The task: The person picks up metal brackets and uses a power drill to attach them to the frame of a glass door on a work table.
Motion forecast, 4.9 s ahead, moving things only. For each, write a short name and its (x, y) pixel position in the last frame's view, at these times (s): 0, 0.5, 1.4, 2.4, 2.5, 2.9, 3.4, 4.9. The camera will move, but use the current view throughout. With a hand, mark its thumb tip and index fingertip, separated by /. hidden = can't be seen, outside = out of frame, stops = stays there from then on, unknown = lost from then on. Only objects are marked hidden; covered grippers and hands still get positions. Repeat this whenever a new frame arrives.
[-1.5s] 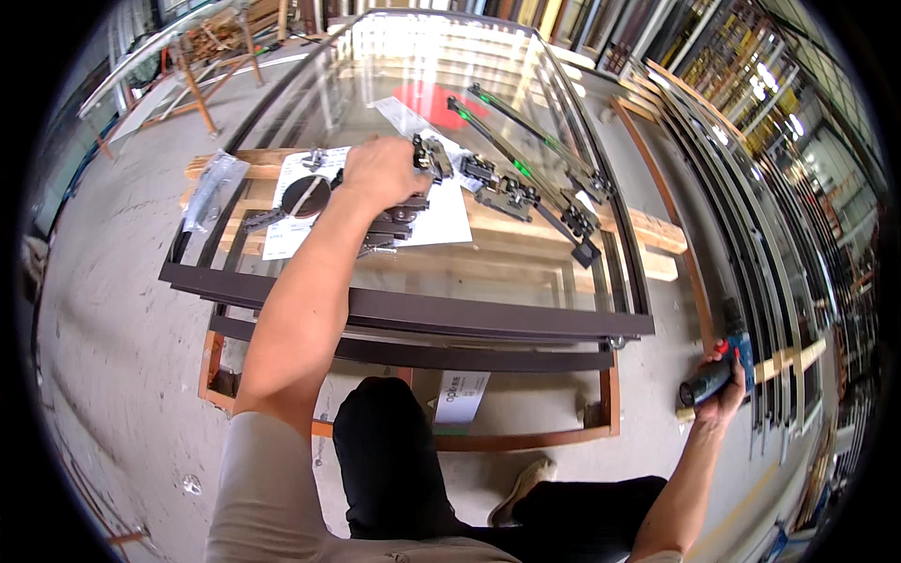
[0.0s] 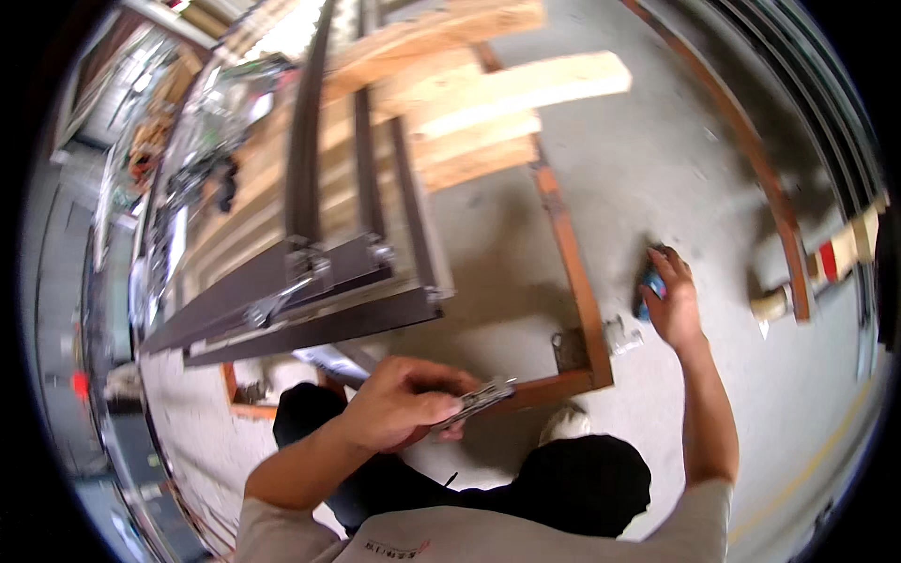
blue cordless power drill: (652, 289) (606, 282) (606, 282) (606, 282) (606, 282) (646, 282) (626, 232) (552, 238)
silver rectangular metal bracket: (476, 403) (415, 342) (419, 248) (376, 260) stops
left hand: (457, 405)/(475, 391) (378, 323)/(419, 331) (344, 285)/(324, 241) (376, 292)/(332, 243) (380, 290)/(330, 242) (374, 278)/(333, 238) stops
right hand: (649, 291)/(653, 250) (461, 366)/(430, 321) (453, 275)/(450, 236) (512, 238)/(518, 175) (612, 203)/(619, 175) (651, 294)/(662, 268) (645, 299)/(625, 250) (577, 307)/(550, 207)

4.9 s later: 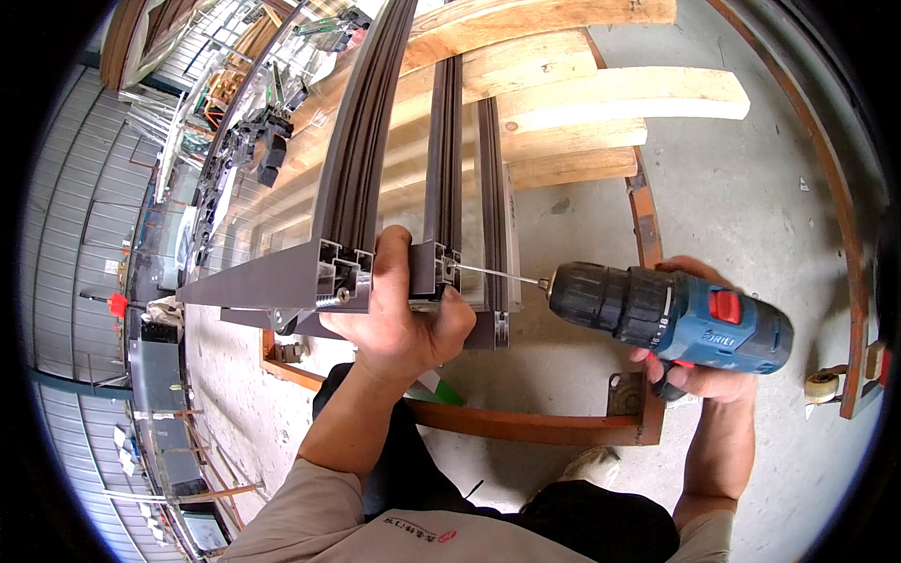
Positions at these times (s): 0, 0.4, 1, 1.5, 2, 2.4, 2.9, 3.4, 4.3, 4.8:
blue cordless power drill: (686, 317) (686, 276) (682, 271) (684, 283) (685, 290) (693, 297) (681, 278) (661, 335) (686, 326) (692, 254)
metal roller bracket with spring: hidden hidden hidden hidden hidden hidden (207, 238) (200, 250) (173, 236) (196, 400)
left hand: (439, 292)/(401, 227) (439, 293)/(398, 230) (431, 288)/(396, 229) (430, 289)/(398, 225) (464, 294)/(415, 223) (216, 322)/(217, 305) (207, 259)/(208, 230) (198, 265)/(198, 249) (174, 249)/(177, 235) (184, 415)/(197, 384)
right hand: (665, 379)/(664, 246) (692, 360)/(663, 230) (681, 350)/(652, 256) (659, 356)/(655, 301) (689, 341)/(659, 235) (693, 340)/(673, 221) (696, 304)/(703, 238) (671, 314)/(673, 273) (686, 297)/(692, 252) (702, 315)/(714, 239)

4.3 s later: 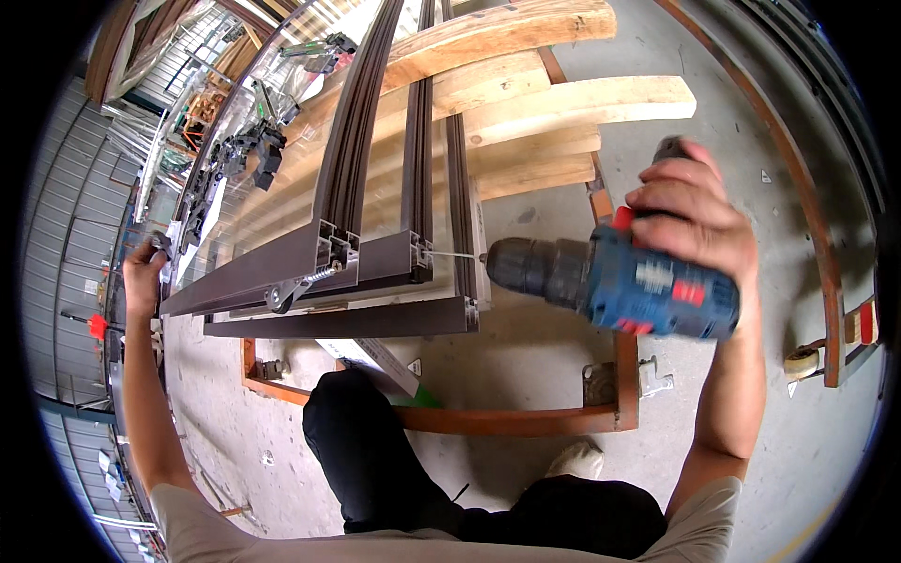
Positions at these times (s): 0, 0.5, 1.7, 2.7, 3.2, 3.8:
blue cordless power drill: (633, 284) (643, 232) (673, 319) stops
metal roller bracket with spring: (160, 245) (189, 387) (537, 388) (511, 325) (471, 326) (478, 324)
left hand: (161, 258)/(164, 244) (176, 404)/(191, 372) (519, 417)/(521, 374) (433, 331)/(422, 287) (446, 344)/(423, 283) (424, 325)/(421, 291)
right hand: (640, 272)/(637, 227) (657, 286)/(663, 220) (549, 416)/(551, 357) (558, 310)/(554, 302) (485, 334)/(499, 308) (485, 342)/(502, 318)

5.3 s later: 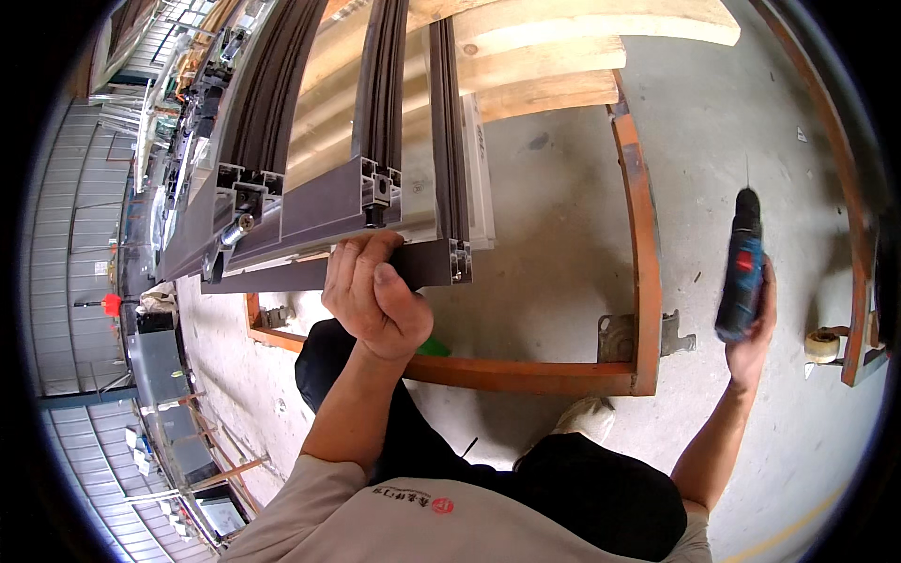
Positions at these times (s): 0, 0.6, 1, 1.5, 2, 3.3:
blue cordless power drill: (742, 274) (669, 317) (671, 318) (668, 317) (661, 316) (679, 281)
left hand: (386, 265)/(392, 235) (381, 258)/(391, 238) (379, 258)/(390, 240) (377, 257)/(388, 239) (375, 257)/(388, 240) (368, 256)/(382, 246)
right hand: (733, 300)/(767, 259) (657, 376)/(642, 264) (663, 373)/(647, 264) (661, 374)/(646, 261) (660, 376)/(639, 263) (695, 348)/(661, 231)

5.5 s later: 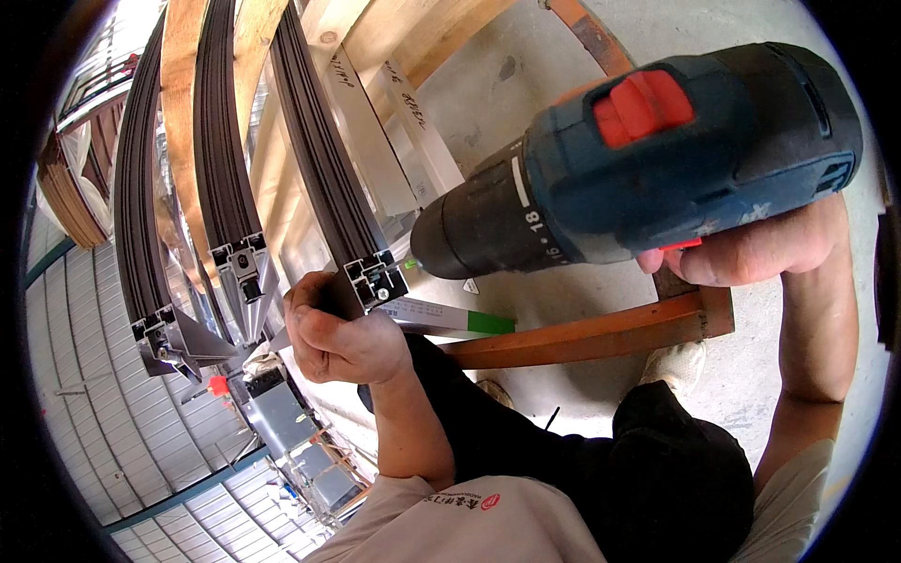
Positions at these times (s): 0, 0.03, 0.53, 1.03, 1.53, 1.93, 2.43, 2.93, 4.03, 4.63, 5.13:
blue cordless power drill: (648, 166) (649, 166) (638, 170) (667, 172) (646, 166) (665, 125) hidden hidden (201, 288) stops
metal roller bracket with spring: hidden hidden hidden hidden hidden hidden hidden hidden hidden (206, 280) (205, 298)
left hand: (294, 311)/(323, 273) (292, 311)/(321, 271) (309, 308)/(336, 278) (340, 295)/(351, 280) (365, 291)/(313, 307) (366, 279)/(355, 256) (360, 373)/(334, 362) (225, 342)/(222, 332) (237, 346)/(225, 329) stops
right hand: (683, 267)/(637, 229) (682, 268)/(635, 230) (671, 275)/(583, 162) (694, 253)/(596, 122) (648, 161)/(589, 109) (721, 181)/(646, 100) unknown

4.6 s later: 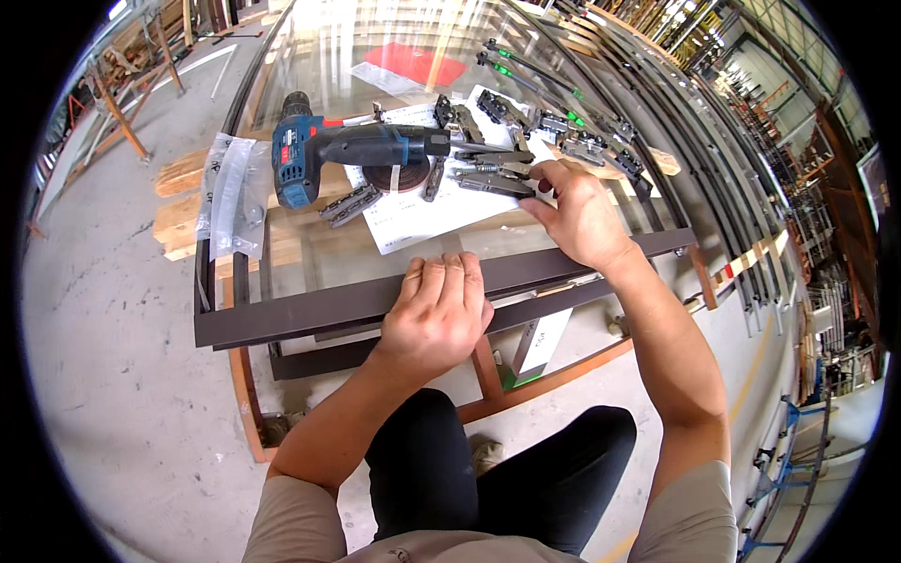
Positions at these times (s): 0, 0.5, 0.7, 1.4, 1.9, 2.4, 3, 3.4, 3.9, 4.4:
metal roller bracket with spring: (496, 184) (506, 197) (525, 213) (516, 276) (182, 369) (220, 321) (213, 325) (211, 320) (258, 314) (251, 316)
left hand: (470, 291)/(464, 255) (469, 296)/(449, 254) (487, 283)/(455, 248) (489, 308)/(477, 275) (153, 356)/(164, 348) (198, 301)/(205, 302) (190, 302)/(200, 298) (192, 297)/(202, 300) (222, 304)/(228, 284) (235, 330)/(220, 310)
right hand: (530, 206)/(538, 188) (555, 185)/(545, 198) (572, 191)/(564, 205) (562, 221)/(540, 245) (280, 275)/(310, 274) (285, 273)/(315, 275) (286, 284)/(309, 284) (284, 285)/(308, 286) (287, 298)/(305, 280) (289, 337)/(280, 280)

